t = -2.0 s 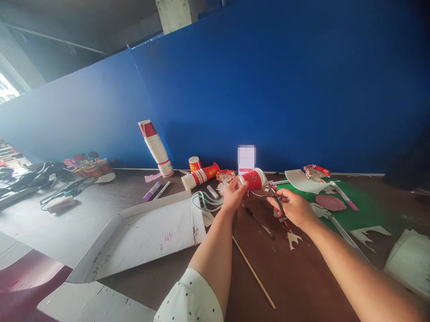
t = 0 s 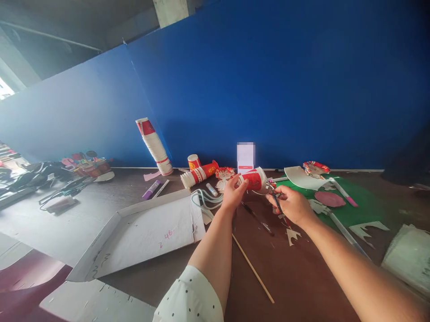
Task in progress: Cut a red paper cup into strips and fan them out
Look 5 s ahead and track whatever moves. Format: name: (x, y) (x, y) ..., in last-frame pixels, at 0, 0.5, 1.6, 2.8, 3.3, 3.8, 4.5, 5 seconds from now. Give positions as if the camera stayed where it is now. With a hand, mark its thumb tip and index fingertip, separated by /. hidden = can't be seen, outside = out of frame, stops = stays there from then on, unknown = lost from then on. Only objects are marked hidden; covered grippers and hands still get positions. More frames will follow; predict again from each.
red paper cup: (253, 180) (251, 180) (252, 180) (255, 182) (256, 181) (257, 180) (269, 173) (250, 169)
black-handled scissors: (275, 198) (274, 197) (274, 198) (277, 195) (277, 192) (286, 180) (297, 185) (284, 187)
left hand: (248, 179)/(242, 174) (246, 178)/(239, 173) (242, 175)/(240, 173) (248, 180)/(241, 171) (247, 179)/(241, 172) (248, 177)/(249, 173) (263, 180)/(267, 196) (248, 180)/(249, 182)
right hand: (264, 197)/(271, 198) (266, 196)/(271, 198) (264, 197)/(270, 198) (266, 195)/(272, 195) (268, 191)/(274, 194) (276, 186)/(276, 181) (282, 182)/(289, 181) (270, 185)/(275, 180)

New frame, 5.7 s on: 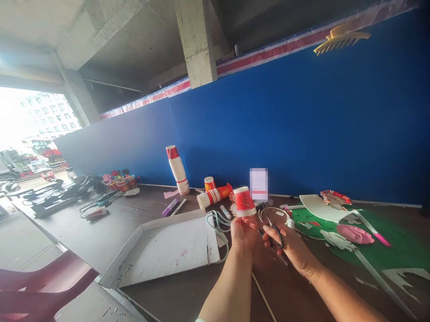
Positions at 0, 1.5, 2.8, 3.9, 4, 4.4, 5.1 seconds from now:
red paper cup: hidden (230, 197) (260, 204) (280, 205) (277, 204) (249, 201) (247, 198)
black-handled scissors: (275, 232) (264, 232) hidden (299, 212) (295, 212) (285, 218) (269, 237)
right hand: (265, 227)/(262, 224) (256, 235)/(255, 232) unknown

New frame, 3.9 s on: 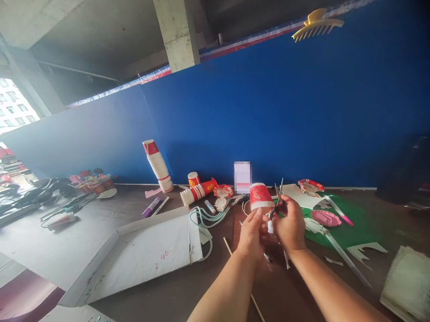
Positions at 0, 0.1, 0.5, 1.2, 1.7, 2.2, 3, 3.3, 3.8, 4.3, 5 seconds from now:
red paper cup: (261, 197) (258, 196) (232, 194) (230, 192) (237, 193) (238, 192) (238, 192) (237, 193) (237, 195) (242, 198) (244, 200)
black-handled scissors: (278, 202) (275, 203) (265, 209) (251, 229) (253, 225) (257, 222) (257, 223) (256, 222) (254, 224) (255, 222) (257, 218)
left hand: (260, 208)/(262, 211) (252, 206)/(259, 214) (231, 203)/(232, 201) (228, 200)/(230, 199) (235, 199)/(238, 201) (239, 198)/(241, 199) (238, 198)/(239, 200) (238, 199)/(239, 200) (238, 200)/(242, 204) (244, 203)/(250, 210) (247, 204)/(252, 212)
right hand: (275, 209)/(277, 194) (273, 211)/(272, 195) (256, 213)/(257, 208) (241, 229)/(245, 235) (245, 225)/(248, 231) (249, 221)/(245, 217) (247, 220)/(251, 229) (247, 220)/(251, 229) (244, 223)/(245, 224) (247, 222)/(247, 223) (248, 217)/(251, 218)

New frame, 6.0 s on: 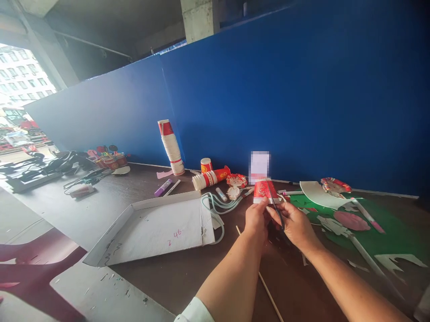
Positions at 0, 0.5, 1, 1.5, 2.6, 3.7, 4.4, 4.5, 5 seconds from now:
red paper cup: (265, 191) (247, 185) (250, 185) (253, 185) (253, 186) (285, 184) (240, 180) (239, 180) (249, 182)
black-handled scissors: (277, 211) (267, 213) (290, 205) (287, 207) (285, 211) (298, 207) (262, 216) (259, 215) (264, 213)
left hand: (268, 196)/(270, 205) (254, 190)/(254, 194) (256, 192)/(253, 190) (259, 192)/(256, 192) (259, 193)/(256, 192) (278, 198)/(283, 202) (245, 188)/(244, 191) (243, 188)/(243, 192) (252, 191)/(253, 199)
right hand: (266, 208)/(269, 210) (261, 217)/(264, 217) (286, 212)/(289, 204) (288, 212)/(295, 212) (285, 215)/(282, 210) (291, 198)/(293, 201) (258, 216)/(257, 215) (254, 221)/(253, 217) (257, 217)/(255, 211)

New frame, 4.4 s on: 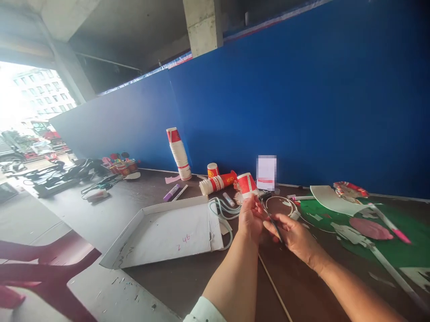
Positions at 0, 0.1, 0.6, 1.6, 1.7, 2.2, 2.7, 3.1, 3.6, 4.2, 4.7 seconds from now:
red paper cup: (247, 185) (247, 185) (257, 188) (259, 188) (261, 189) (265, 191) (268, 192) (269, 193) (272, 194) stops
black-handled scissors: (271, 223) (268, 221) (274, 220) (273, 221) (274, 221) (276, 220) (277, 219) (278, 218) (279, 217) (280, 217) (284, 216)
left hand: (253, 194)/(252, 197) (251, 194)/(251, 198) (260, 197)/(262, 204) (257, 196)/(260, 202) (260, 197)/(263, 204) (265, 200)/(269, 207) (266, 200)/(272, 208) (267, 201)/(274, 206) (271, 202)/(275, 210) (273, 202)/(275, 210) (276, 203)/(278, 210)
right hand: (267, 223)/(267, 221) (264, 228)/(263, 223) (267, 223)/(264, 218) (266, 222)/(264, 218) (267, 221)/(265, 217) (270, 218)/(268, 214) (270, 218)/(269, 219) (271, 216)/(269, 217) (272, 214)/(271, 219) (272, 213)/(272, 219) (275, 213)/(275, 218)

